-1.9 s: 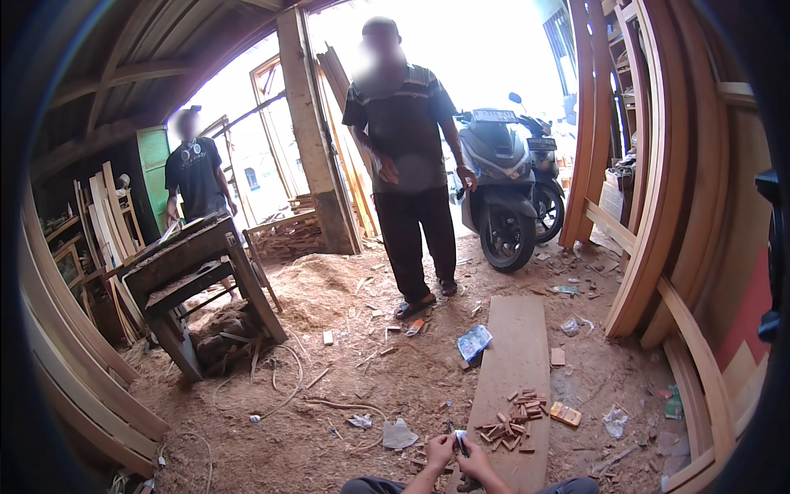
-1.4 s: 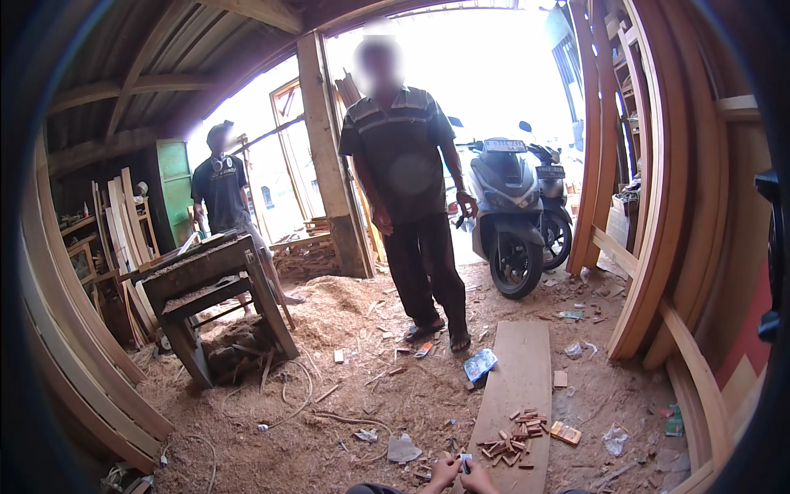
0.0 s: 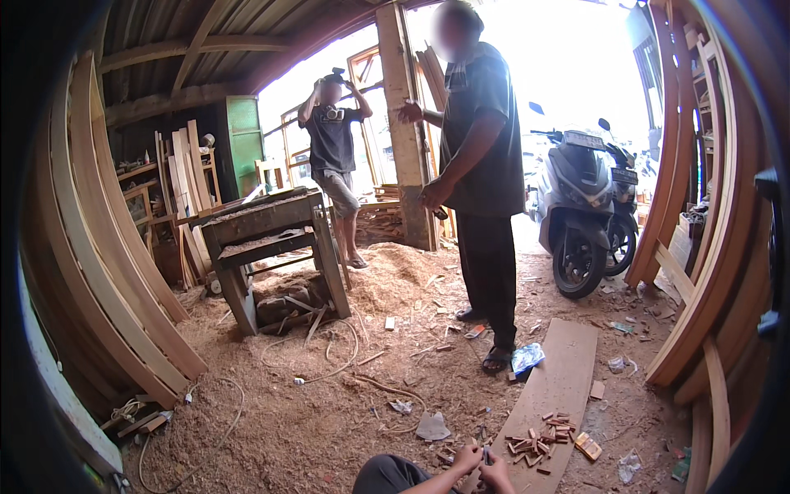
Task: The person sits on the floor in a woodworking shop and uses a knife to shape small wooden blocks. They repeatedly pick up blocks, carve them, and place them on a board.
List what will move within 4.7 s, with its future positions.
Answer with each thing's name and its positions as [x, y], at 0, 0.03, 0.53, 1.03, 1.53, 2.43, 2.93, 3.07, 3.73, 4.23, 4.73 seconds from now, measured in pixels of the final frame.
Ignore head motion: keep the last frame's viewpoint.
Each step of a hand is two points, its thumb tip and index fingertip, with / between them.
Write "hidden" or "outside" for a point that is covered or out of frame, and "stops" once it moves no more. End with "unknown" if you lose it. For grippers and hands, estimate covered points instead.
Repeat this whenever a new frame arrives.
wide chisel-like knife with frayed wooden handle: [486, 459] [486, 459] [485, 456] [485, 452] [483, 454] [532, 453] [488, 454] [488, 455] [487, 452] [514, 449] [489, 452]
small wooden peg block: [478, 450] [477, 449] [476, 443] [474, 438] [474, 441] [489, 438] stops
left hand: [482, 448]/[480, 451] [481, 448]/[480, 452] [478, 445]/[477, 448] [473, 439]/[472, 445] [474, 433]/[474, 441] [486, 437]/[489, 443] [479, 431]/[482, 441] [481, 431]/[481, 441] [478, 431]/[483, 436] [484, 435]/[488, 442] [484, 436]/[488, 443]
right hand: [478, 465]/[486, 452] [478, 465]/[486, 452] [482, 466]/[487, 448] [472, 455]/[479, 449] [481, 464]/[487, 450] [527, 447]/[541, 438] [483, 456]/[491, 438] [482, 458]/[489, 441] [482, 454]/[488, 439] [508, 449]/[520, 434] [494, 454]/[502, 440]

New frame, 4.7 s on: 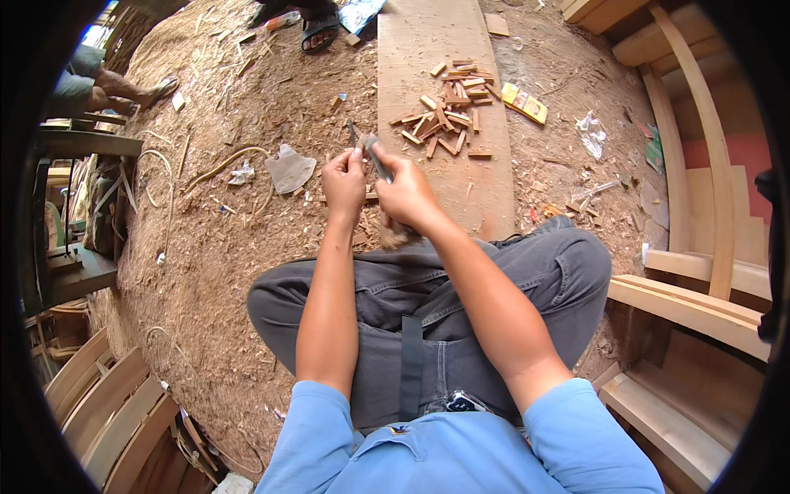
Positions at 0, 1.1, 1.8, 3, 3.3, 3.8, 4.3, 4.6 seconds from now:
wide chisel-like knife with frayed wooden handle: [384, 173] [399, 162] [424, 140] [378, 164] [373, 174] [434, 135] [377, 165] [373, 171]
small wooden peg block: [360, 147] [352, 152] [373, 144] [349, 147] [348, 148] [352, 139] [342, 140] [338, 148]
left hand: [362, 150]/[374, 155] [347, 144]/[363, 149] [367, 149]/[382, 155] [340, 144]/[355, 145] [341, 144]/[354, 155] [346, 145]/[362, 145] [330, 138]/[350, 139] [320, 138]/[351, 139]
right hand: [392, 175]/[391, 144] [389, 169]/[392, 131] [415, 151]/[428, 115] [371, 178]/[370, 134] [372, 189]/[362, 145] [423, 140]/[437, 100] [373, 177]/[363, 130] [370, 185]/[355, 137]

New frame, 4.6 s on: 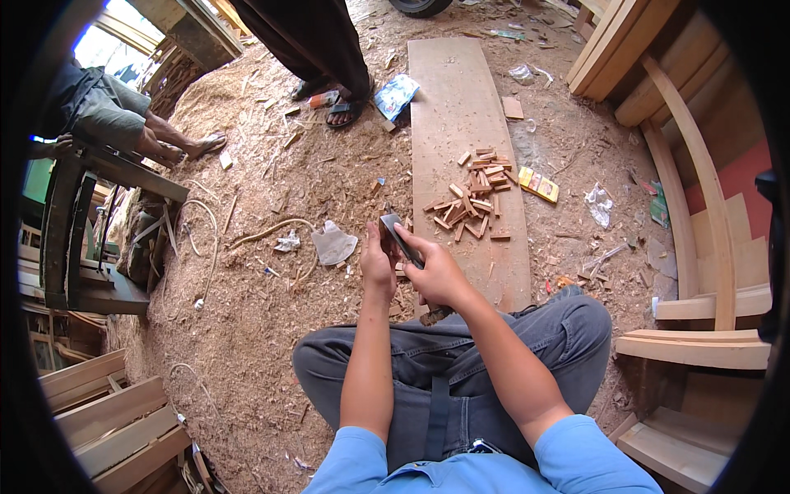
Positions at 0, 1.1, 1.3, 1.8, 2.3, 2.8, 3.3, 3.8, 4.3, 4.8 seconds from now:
left hand: [366, 221]/[392, 224] [373, 225]/[397, 236] [379, 225]/[399, 233] [388, 224]/[396, 224] [388, 228]/[394, 223] [395, 229]/[398, 225] [388, 226]/[396, 223] [396, 236]/[396, 228] [390, 228]/[396, 227] [386, 227]/[395, 224]
right hand: [409, 265]/[397, 224] [405, 271]/[397, 231] [406, 268]/[400, 229] [408, 264]/[404, 222] [409, 268]/[399, 227] [422, 252]/[411, 213] [413, 260]/[405, 221] [420, 260]/[412, 227] [411, 261]/[402, 221] [415, 262]/[403, 224]

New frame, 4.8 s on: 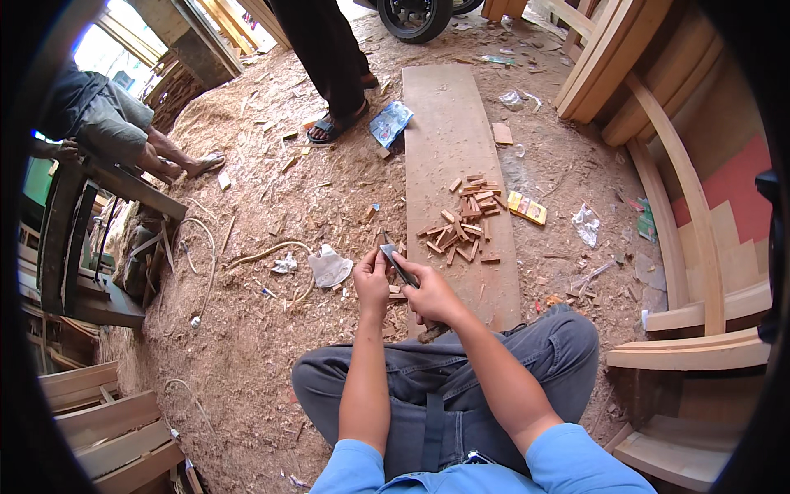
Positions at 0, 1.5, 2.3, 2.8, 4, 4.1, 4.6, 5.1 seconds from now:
wide chisel-like knife with frayed wooden handle: [406, 274] [430, 282] [429, 278] [429, 282] [426, 283] [426, 283] [430, 270] [432, 265]
small wooden peg block: [381, 251] [402, 257] [401, 253] [399, 256] [398, 256] [398, 256] [405, 247] [393, 244]
left hand: [381, 251]/[390, 248] [399, 253]/[409, 254] [396, 251]/[408, 256] [393, 254]/[404, 252] [397, 255]/[408, 254] [396, 255]/[407, 252] [412, 260]/[416, 266] [391, 250]/[405, 253]
right hand: [409, 285]/[397, 248] [433, 298]/[417, 261] [428, 289]/[417, 247] [434, 299]/[413, 261] [425, 298]/[415, 258] [425, 301]/[413, 262] [431, 279]/[420, 242] [424, 279]/[425, 236]

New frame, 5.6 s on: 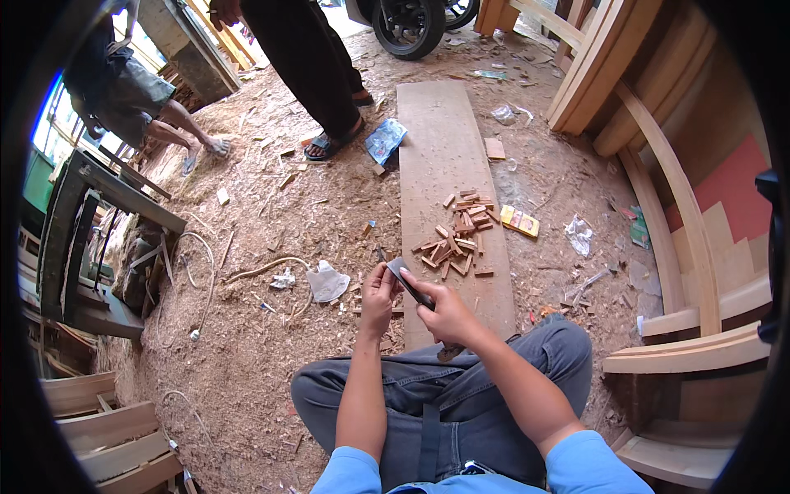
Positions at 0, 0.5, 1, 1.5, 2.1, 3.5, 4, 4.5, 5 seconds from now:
wide chisel-like knife with frayed wooden handle: [417, 293] [512, 241] [429, 285] [424, 298] [463, 267] [412, 305] [415, 292] [427, 280] [410, 300]
small wooden peg block: [390, 268] [418, 270] [386, 262] [384, 265] [425, 280] [383, 277] [390, 265] [381, 266] [383, 272]
left hand: [389, 268]/[399, 264] [417, 279]/[422, 284] [393, 266]/[394, 264] [389, 270]/[384, 268] [427, 286]/[421, 277] [371, 272]/[376, 273] [386, 264]/[389, 269] [373, 268]/[378, 271] [375, 266]/[377, 271]
right hand: [426, 308]/[406, 272] [507, 237]/[525, 211] [421, 298]/[417, 252] [414, 311]/[417, 262] [433, 285]/[468, 229] [406, 313]/[398, 273] [411, 304]/[405, 267] [417, 293]/[421, 252] [409, 310]/[401, 271]

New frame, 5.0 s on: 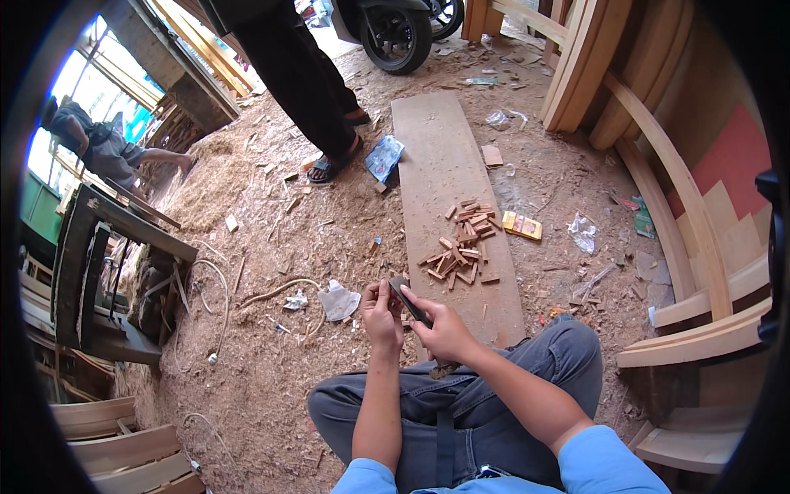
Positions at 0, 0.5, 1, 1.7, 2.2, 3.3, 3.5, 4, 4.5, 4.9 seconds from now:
wide chisel-like knife with frayed wooden handle: [417, 312] [485, 261] [414, 314] [427, 294] [414, 315] [439, 287] [485, 257] [415, 309] [414, 313] [426, 299]
small wooden peg block: [390, 288] [389, 279] [383, 278] [387, 284] [382, 278] [408, 287] [406, 282] [383, 279] [389, 280] [403, 282]
left hand: [381, 283]/[384, 287] [379, 285]/[386, 287] [378, 284]/[383, 288] [378, 288]/[387, 287] [376, 287]/[379, 288] [405, 288]/[409, 295] [398, 285]/[403, 292] [379, 282]/[384, 282] [380, 285]/[385, 286] [402, 288]/[405, 294]
right hand: [417, 322]/[406, 285] [472, 262]/[482, 228] [417, 322]/[401, 284] [424, 308]/[417, 267] [416, 325]/[399, 288] [442, 276]/[442, 239] [477, 256]/[489, 225] [412, 319]/[400, 282] [416, 322]/[402, 288] [436, 286]/[436, 253]

